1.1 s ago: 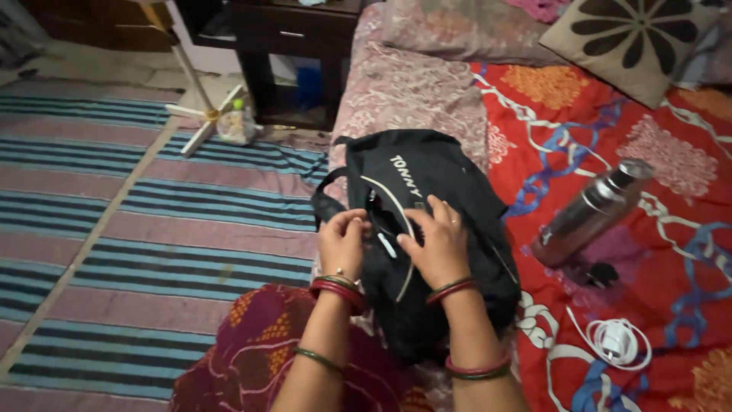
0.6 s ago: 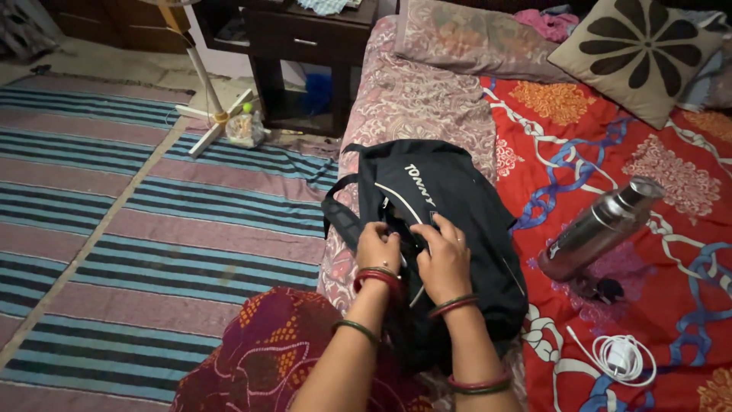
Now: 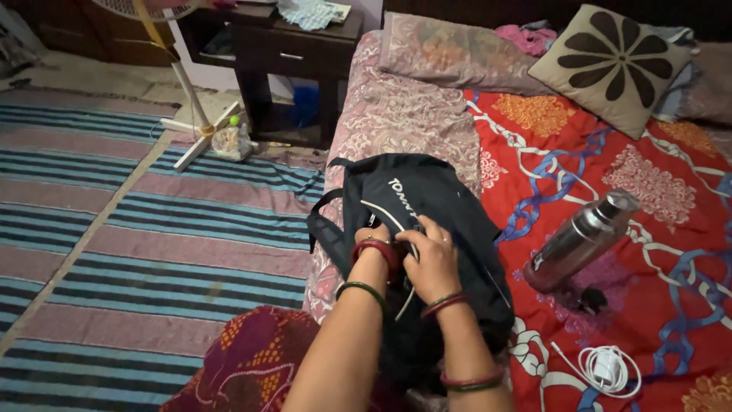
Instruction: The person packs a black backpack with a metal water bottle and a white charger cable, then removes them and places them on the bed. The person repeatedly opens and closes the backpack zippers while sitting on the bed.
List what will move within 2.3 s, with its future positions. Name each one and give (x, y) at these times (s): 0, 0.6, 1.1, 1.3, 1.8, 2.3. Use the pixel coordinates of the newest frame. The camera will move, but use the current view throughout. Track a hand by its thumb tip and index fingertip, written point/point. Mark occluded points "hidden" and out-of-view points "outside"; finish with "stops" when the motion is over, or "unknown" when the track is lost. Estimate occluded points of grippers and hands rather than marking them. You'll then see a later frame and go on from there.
left hand: (384, 220)/(383, 231) (391, 212)/(390, 214) (396, 211)/(386, 210) (389, 219)/(383, 214) (359, 233)/(347, 226) (345, 224)/(347, 214)
right hand: (411, 255)/(399, 236) (413, 254)/(405, 229) (415, 249)/(405, 226) (415, 249)/(405, 225) (414, 247)/(405, 225) (389, 240)/(411, 210)

